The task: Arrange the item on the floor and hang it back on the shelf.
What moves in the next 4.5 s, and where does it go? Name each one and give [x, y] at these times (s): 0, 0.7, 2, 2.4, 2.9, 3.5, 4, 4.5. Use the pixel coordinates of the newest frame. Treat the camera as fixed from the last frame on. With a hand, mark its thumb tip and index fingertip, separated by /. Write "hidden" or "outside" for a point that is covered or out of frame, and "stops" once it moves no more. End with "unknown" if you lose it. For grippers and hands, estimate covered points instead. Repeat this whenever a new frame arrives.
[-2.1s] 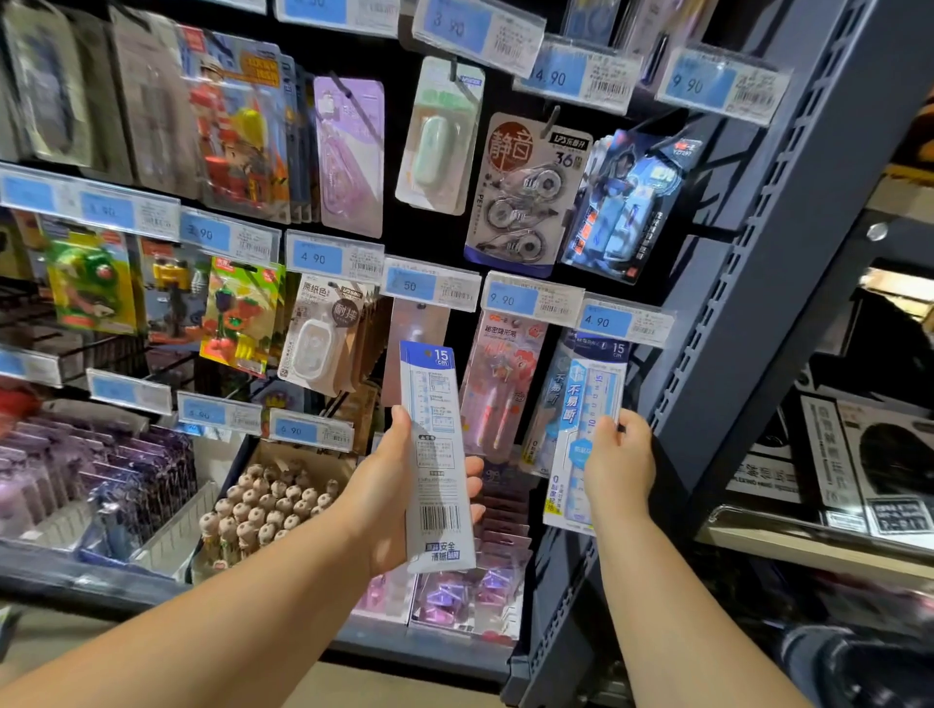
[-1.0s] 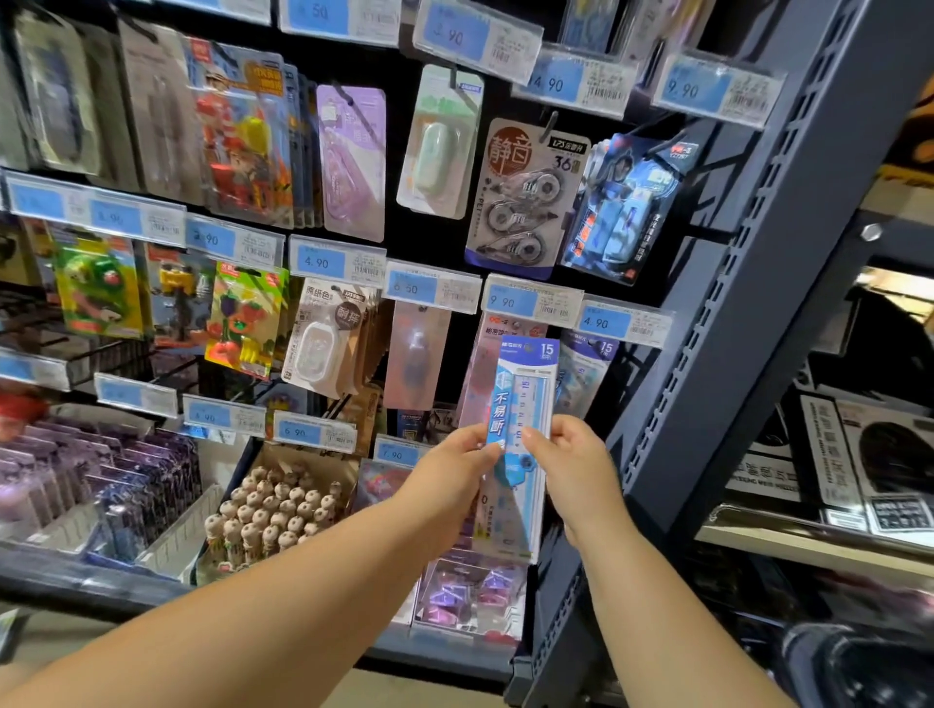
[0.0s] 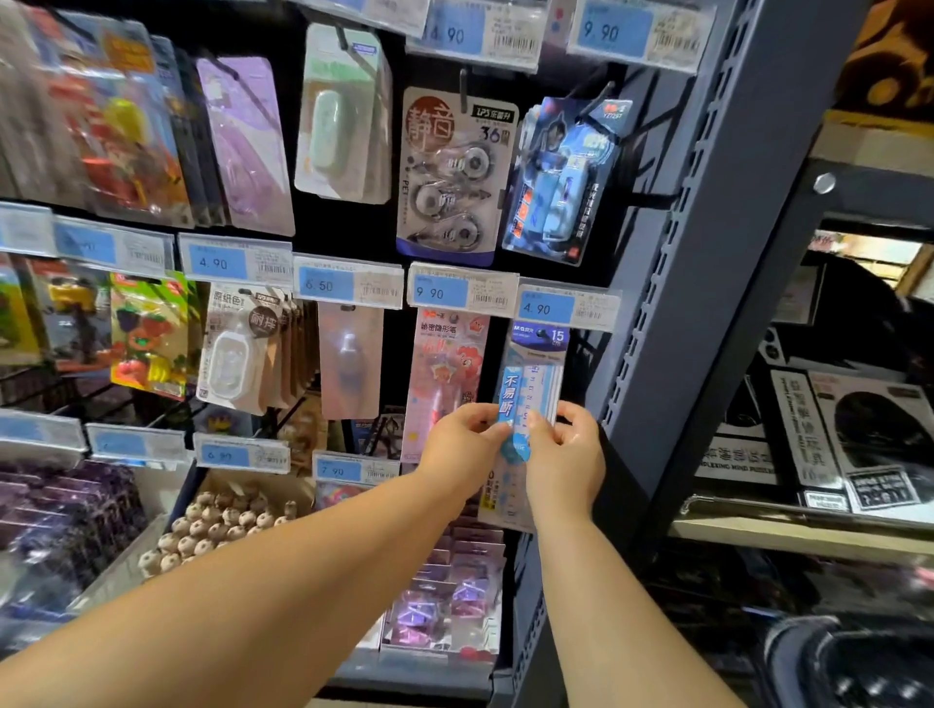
blue ruler pack: [524, 423] [521, 393] hidden hidden hidden hidden hidden hidden
left hand: [504, 417]/[507, 406] [459, 450]/[451, 451] outside outside outside outside outside outside
right hand: [539, 407]/[552, 402] [539, 404]/[549, 396] outside outside outside outside outside outside

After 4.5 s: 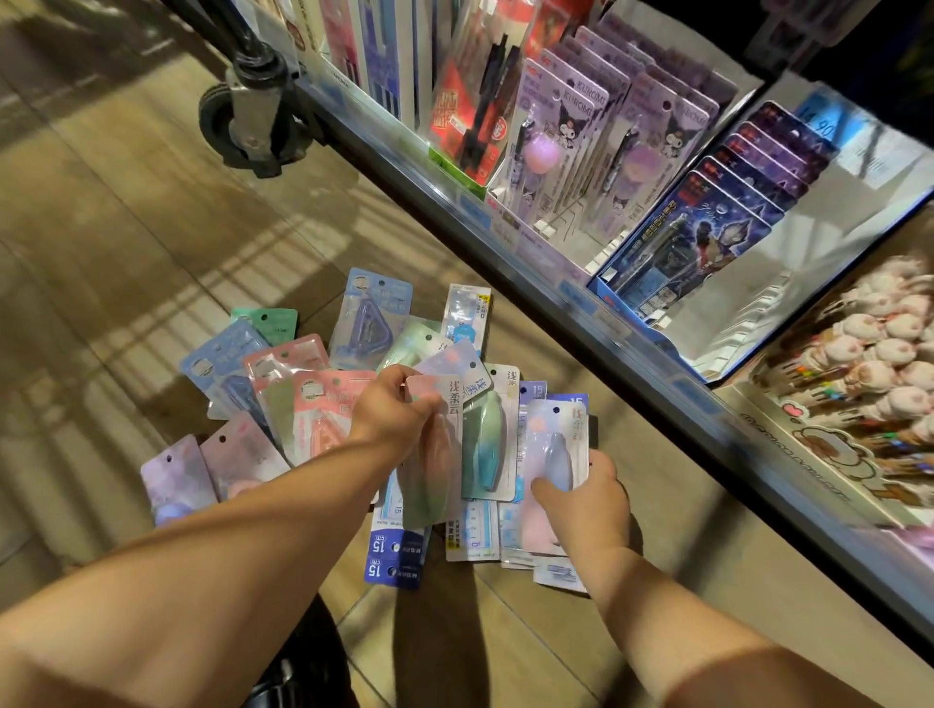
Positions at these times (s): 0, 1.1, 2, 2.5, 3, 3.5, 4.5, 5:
lavender-pink correction tape pack: [555, 474] [518, 485] [528, 487] [554, 474] [518, 479] [523, 455] [483, 443] [482, 445]
pink-green correction tape pack: [430, 453] [463, 497] [476, 511] [472, 494] [476, 481] [492, 452] hidden hidden
lavender-pink correction tape pack: [450, 374] [450, 374] [450, 374] [450, 374] [450, 374] [436, 387] [432, 382] [426, 375]
left hand: [439, 401]/[427, 387] [460, 421]/[461, 426] [483, 438]/[482, 445] [477, 418]/[480, 424] [471, 402]/[495, 407] [430, 384]/[396, 347] [458, 412]/[402, 380] [458, 400]/[402, 362]
right hand: [540, 478]/[573, 458] [517, 485]/[547, 466] [522, 481]/[541, 491] [552, 475]/[580, 490] [501, 479]/[522, 447] [508, 438]/[513, 432] [444, 418]/[491, 433] [451, 427]/[494, 435]

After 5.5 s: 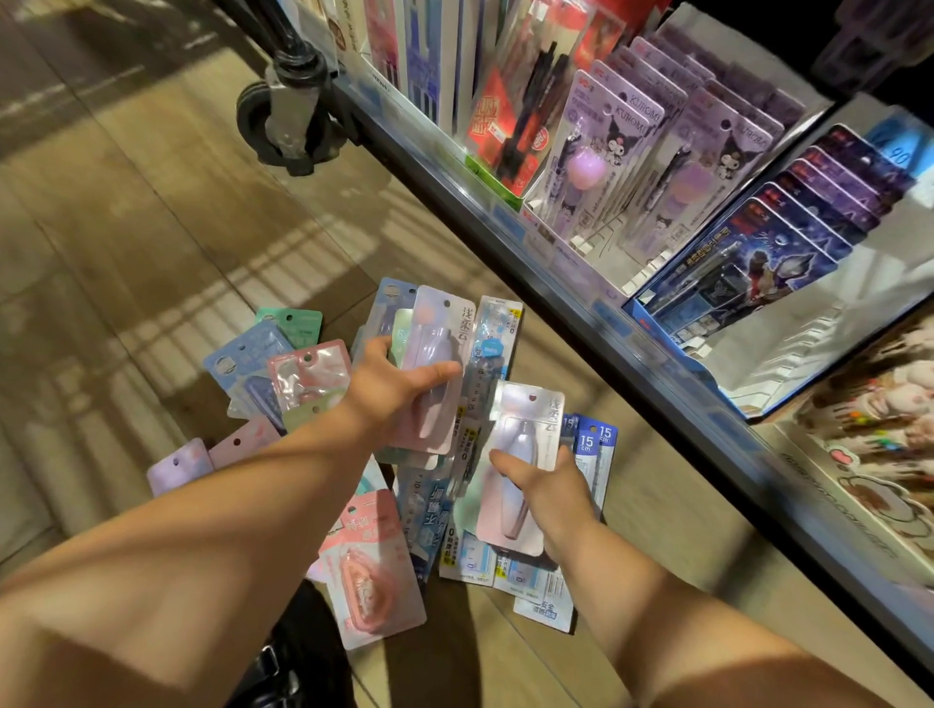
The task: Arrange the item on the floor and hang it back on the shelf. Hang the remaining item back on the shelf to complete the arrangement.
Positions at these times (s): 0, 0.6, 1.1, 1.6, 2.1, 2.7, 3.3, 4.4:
lavender-pink correction tape pack: [521, 467] [548, 473] [668, 449] outside hidden hidden hidden hidden
pink-green correction tape pack: hidden [518, 470] [620, 438] outside hidden hidden hidden hidden
green-blue correction tape pack: [474, 489] [500, 469] [578, 412] [898, 356] hidden hidden hidden hidden
lavender-pink correction tape pack: [432, 369] [458, 430] [506, 395] [759, 268] hidden hidden hidden hidden
green-blue correction tape pack: [406, 382] [439, 420] [480, 411] [697, 314] hidden hidden hidden hidden
left hand: [454, 367]/[425, 349] [494, 428]/[462, 413] [533, 398]/[490, 370] [866, 310]/[670, 196] unknown
right hand: [483, 449]/[518, 444] [521, 461]/[537, 443] [633, 432]/[609, 392] outside unknown

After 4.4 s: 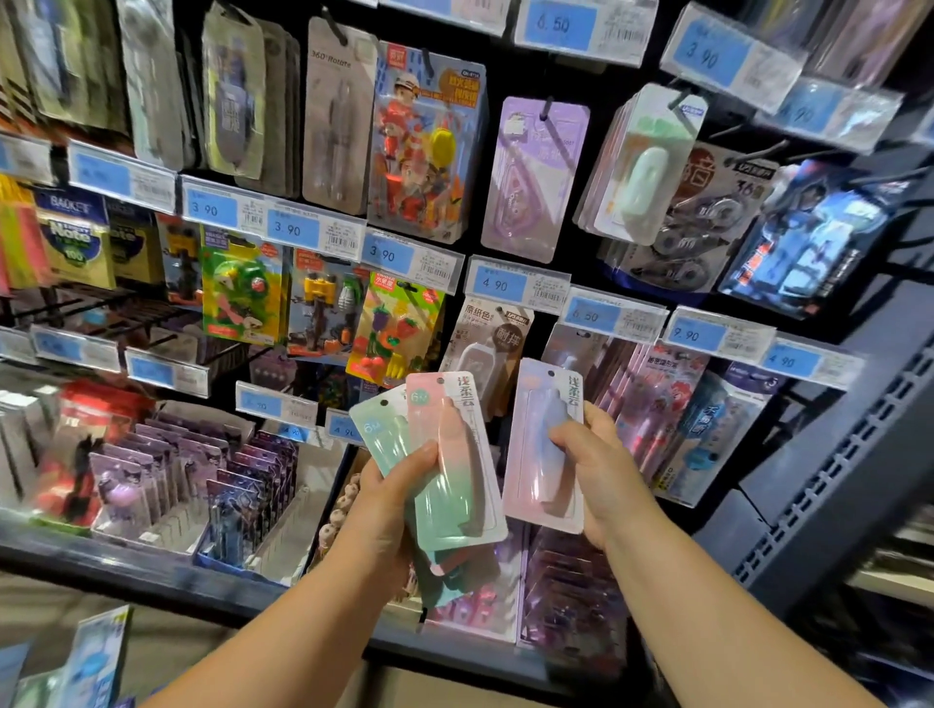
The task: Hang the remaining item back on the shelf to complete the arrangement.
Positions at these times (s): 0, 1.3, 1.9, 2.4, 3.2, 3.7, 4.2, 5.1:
lavender-pink correction tape pack: [547, 445] [557, 382] hidden hidden hidden hidden hidden hidden
pink-green correction tape pack: [454, 460] [468, 459] [568, 411] [581, 417] [576, 395] [560, 388] stops
green-blue correction tape pack: [394, 453] [411, 455] [437, 475] [448, 478] [451, 476] [452, 474] [468, 465] [591, 419]
lavender-pink correction tape pack: hidden hidden hidden hidden hidden [453, 550] [418, 488] [423, 476]
green-blue correction tape pack: [450, 574] [442, 572] [456, 574] [468, 579] [472, 582] [469, 586] [453, 588] [445, 578]
left hand: [441, 456]/[437, 440] [460, 451]/[435, 434] [461, 447]/[434, 440] [459, 453]/[442, 441] [463, 455]/[451, 438] [474, 440]/[464, 439] [455, 452]/[451, 437] [433, 437]/[428, 429]
right hand: [551, 429]/[556, 403] [456, 458]/[470, 445] [567, 423]/[568, 411] [577, 408]/[580, 386] [578, 396]/[610, 391] [463, 468]/[466, 464] [471, 465]/[476, 458] [588, 439]/[599, 411]

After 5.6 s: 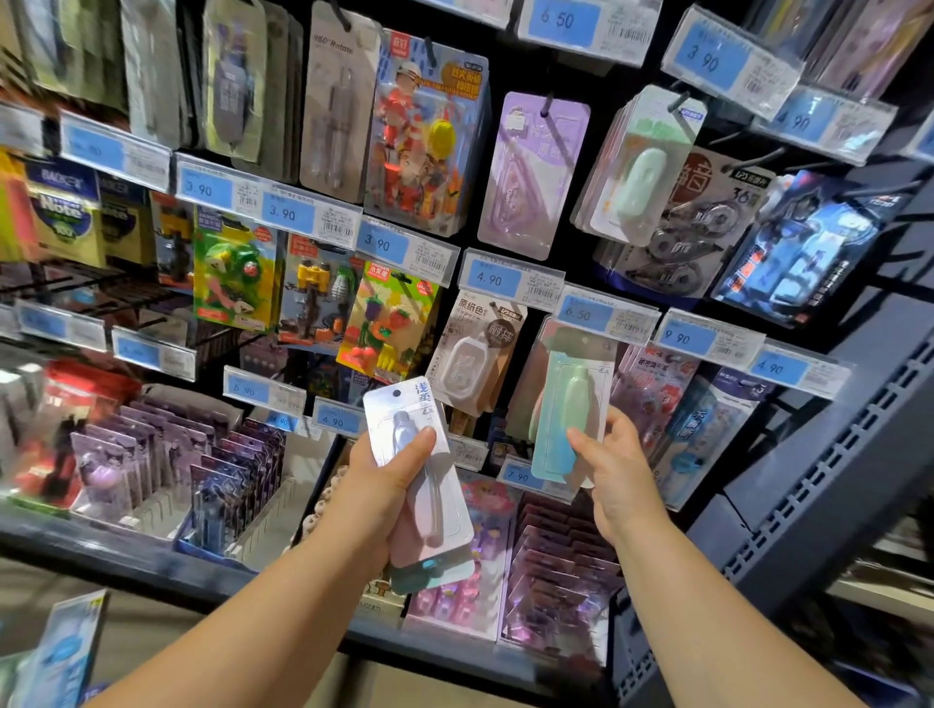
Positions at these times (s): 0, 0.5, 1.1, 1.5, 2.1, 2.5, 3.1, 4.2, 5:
green-blue correction tape pack: [571, 418] [558, 403] [546, 384] [546, 384] [546, 384] [546, 384] hidden hidden hidden
lavender-pink correction tape pack: [417, 472] [413, 471] [412, 467] [433, 464] [552, 416] [565, 411] [552, 411] [557, 392] [557, 394]
green-blue correction tape pack: [433, 574] [426, 574] [427, 567] [409, 546] [429, 479] [429, 483] [423, 481] [421, 482] [453, 484]
left hand: [432, 430]/[425, 425] [429, 434]/[422, 425] [422, 421]/[416, 418] [427, 432]/[404, 411] [434, 469]/[399, 410] [437, 470]/[405, 409] [433, 465]/[403, 407] [430, 469]/[409, 412] [459, 475]/[443, 408]
right hand: [567, 428]/[580, 404] [553, 418]/[562, 395] [432, 449]/[444, 460] [429, 488]/[440, 464] [548, 441]/[551, 416] [559, 421]/[566, 400] [547, 423]/[559, 395] [551, 405]/[568, 393] [468, 476]/[465, 474]

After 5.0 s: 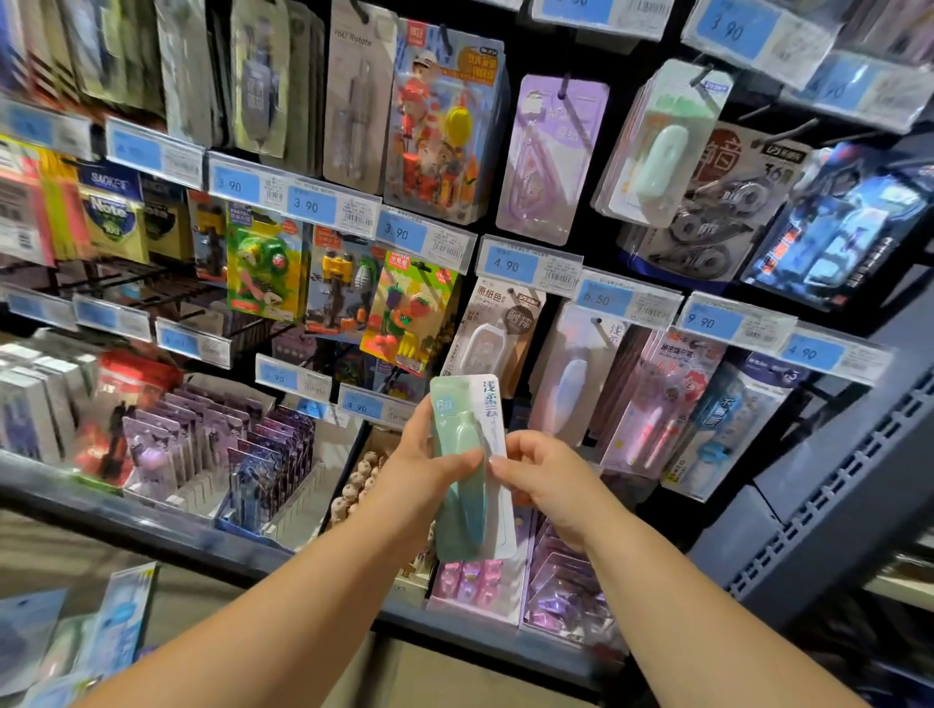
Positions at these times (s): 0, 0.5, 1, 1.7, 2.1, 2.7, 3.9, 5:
green-blue correction tape pack: [471, 467] [575, 409] [578, 401] [572, 375] [572, 375] hidden hidden hidden
bunch of blue ruler packs: hidden hidden hidden hidden outside outside outside [180, 627]
left hand: [477, 459]/[461, 393] [569, 417]/[549, 388] [577, 397]/[550, 370] [541, 421]/[519, 384] [253, 589]/[244, 584] outside outside [137, 584]/[152, 595]
right hand: [486, 460]/[482, 457] [588, 416]/[583, 415] [600, 396]/[590, 383] [596, 382]/[603, 399] [334, 461]/[347, 480] outside outside [172, 619]/[179, 585]

